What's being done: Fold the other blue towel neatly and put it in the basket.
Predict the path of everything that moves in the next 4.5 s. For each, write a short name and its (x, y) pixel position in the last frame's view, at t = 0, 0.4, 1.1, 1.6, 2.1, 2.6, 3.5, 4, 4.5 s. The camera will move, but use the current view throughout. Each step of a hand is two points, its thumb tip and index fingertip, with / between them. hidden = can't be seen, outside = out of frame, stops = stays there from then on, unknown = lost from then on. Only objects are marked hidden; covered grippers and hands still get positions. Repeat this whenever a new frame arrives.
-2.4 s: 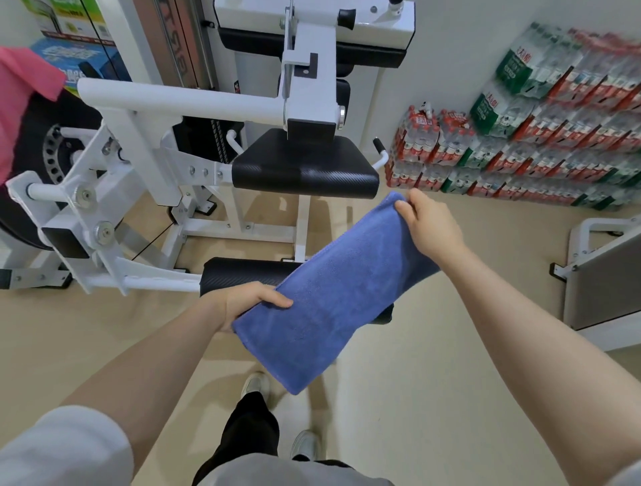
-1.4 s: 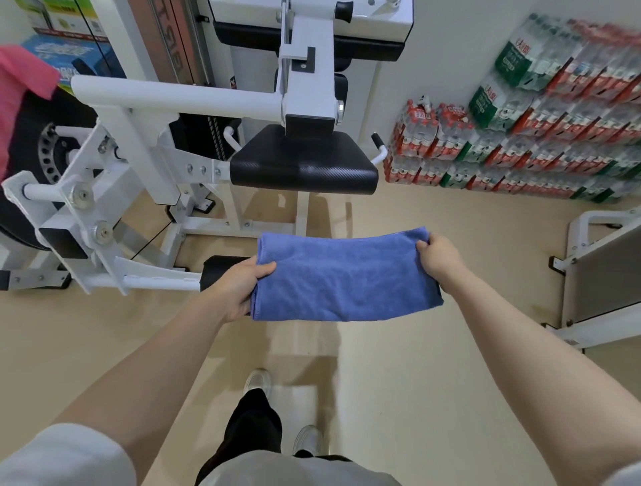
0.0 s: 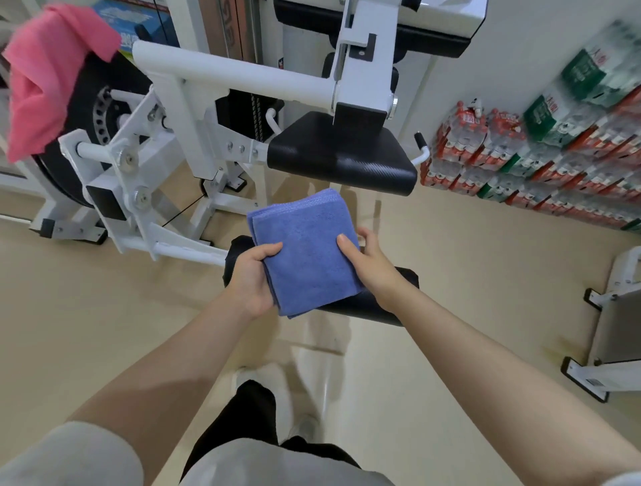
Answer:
blue towel: (306, 252) (244, 232) (238, 334) outside hidden hidden hidden hidden hidden
left hand: (288, 247)/(303, 242) (242, 243)/(261, 248) (203, 312)/(226, 302) outside unknown
right hand: (336, 235)/(346, 232) (277, 246)/(280, 221) (251, 274)/(245, 281) outside unknown

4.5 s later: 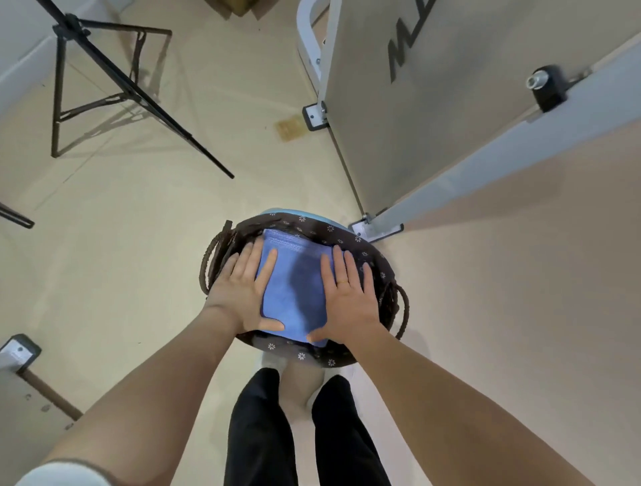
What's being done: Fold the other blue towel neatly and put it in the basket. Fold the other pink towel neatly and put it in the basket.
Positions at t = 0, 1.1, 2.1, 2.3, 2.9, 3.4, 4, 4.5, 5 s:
blue towel: (297, 286) outside hidden hidden hidden hidden hidden hidden hidden
left hand: (287, 323)/(272, 247) outside outside outside outside outside outside outside outside
right hand: (312, 331)/(329, 252) outside outside outside outside outside outside outside outside

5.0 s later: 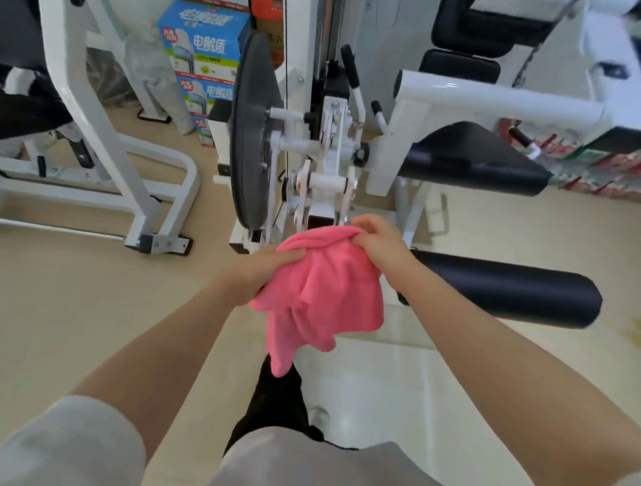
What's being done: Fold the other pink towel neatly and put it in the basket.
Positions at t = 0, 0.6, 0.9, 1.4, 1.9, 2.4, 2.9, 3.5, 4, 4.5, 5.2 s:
pink towel: (320, 288) (328, 313) (311, 340) (291, 325) (338, 331) (359, 318) (342, 293) (365, 288) (358, 316) (370, 286) (364, 325)
left hand: (309, 253)/(310, 260) (340, 269)/(352, 282) (303, 280)/(315, 295) (287, 292)/(294, 297) (323, 271)/(326, 247) (340, 288)/(343, 260) (304, 279)/(305, 285) (309, 264)/(325, 256) (409, 283)/(403, 262) (357, 232)/(357, 245) (369, 300)/(367, 295)
right hand: (355, 235)/(344, 224) (362, 288)/(359, 286) (325, 328)/(318, 293) (326, 334)/(313, 318) (362, 289)/(345, 281) (385, 259)/(371, 269) (396, 269)/(395, 242) (395, 270)/(390, 262) (395, 276)/(406, 220) (418, 292)/(416, 306) (390, 292)/(391, 294)

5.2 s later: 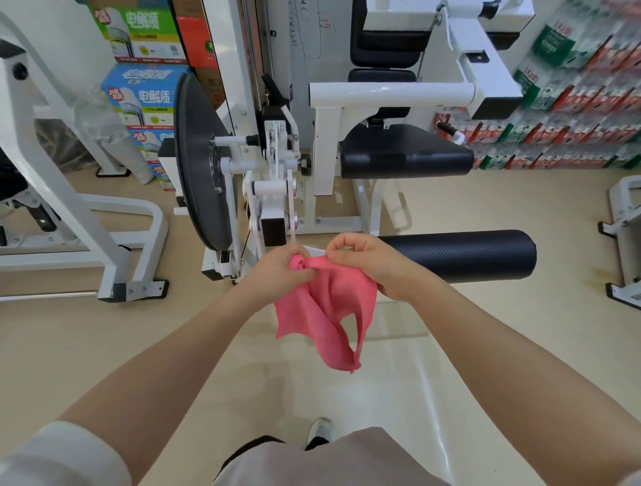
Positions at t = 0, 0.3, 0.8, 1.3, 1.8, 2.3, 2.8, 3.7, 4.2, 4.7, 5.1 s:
pink towel: (327, 304) (294, 301) (267, 318) (263, 348) (271, 348) (253, 386) (251, 331) (445, 273) (464, 289) (448, 243) (435, 242)
left hand: (315, 270)/(312, 266) (278, 262)/(285, 245) (252, 266)/(266, 264) (276, 289)/(276, 297) (272, 291)/(279, 295) (245, 297)/(262, 313) (226, 246)/(234, 254) (378, 236)/(388, 248) (414, 238)/(419, 243) (398, 210)/(403, 214) (384, 208)/(383, 211)
right hand: (325, 254)/(325, 255) (320, 257)/(311, 259) (274, 285)/(266, 281) (280, 295)/(277, 303) (268, 309)/(268, 316) (257, 299)/(273, 323) (280, 351)/(300, 363) (533, 284)/(528, 283) (556, 268)/(543, 265) (505, 221)/(502, 226) (485, 204)/(479, 203)

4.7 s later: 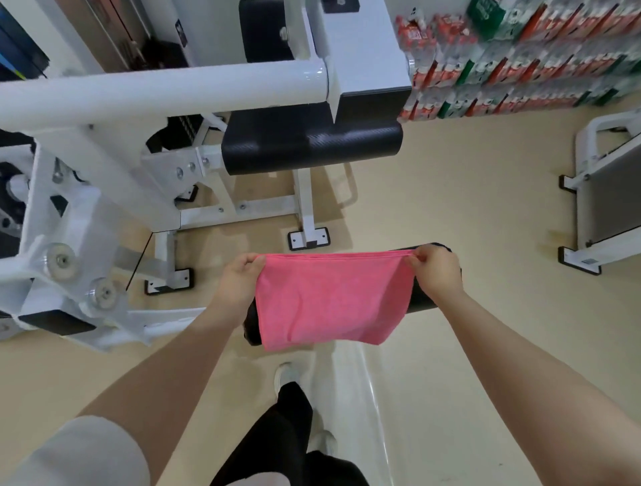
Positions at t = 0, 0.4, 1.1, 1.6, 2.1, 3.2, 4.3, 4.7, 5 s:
pink towel: (334, 299) (330, 281) (334, 299) (333, 300) (339, 322) (347, 329) (359, 345) (353, 246) (357, 215)
left hand: (263, 256)/(268, 263) (261, 237)/(263, 241) (259, 333)/(269, 337) (284, 344)/(280, 352) (282, 357)/(286, 352) (277, 364)/(277, 378) (276, 334)/(287, 325) (256, 206)/(258, 202) (260, 219)/(264, 211)
right hand: (415, 257)/(411, 265) (398, 221)/(393, 216) (426, 322)/(417, 327) (396, 318)/(398, 314) (412, 339)/(418, 335) (443, 364)/(445, 339) (436, 318)/(434, 318) (452, 197)/(459, 193) (446, 220)/(444, 211)

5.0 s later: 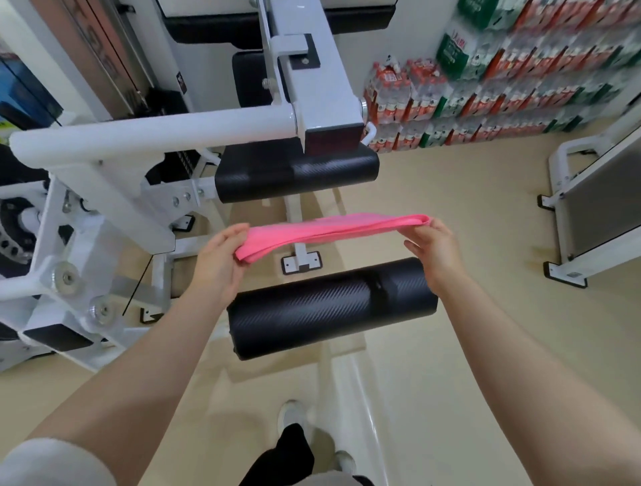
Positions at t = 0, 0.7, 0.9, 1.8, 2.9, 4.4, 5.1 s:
pink towel: (329, 228) (337, 321) (335, 313) (321, 285) (327, 305) (322, 299) (287, 311)
left hand: (244, 235)/(248, 227) (268, 372)/(282, 364) (272, 352)/(284, 345) (262, 278)/(273, 287) (263, 282)/(257, 299) (297, 349)/(299, 285) (263, 283)/(269, 301)
right hand: (407, 230)/(404, 222) (427, 339)/(418, 345) (415, 318)/(410, 324) (387, 253)/(393, 255) (384, 268)/(385, 273) (366, 279)/(366, 278) (263, 311)/(269, 292)

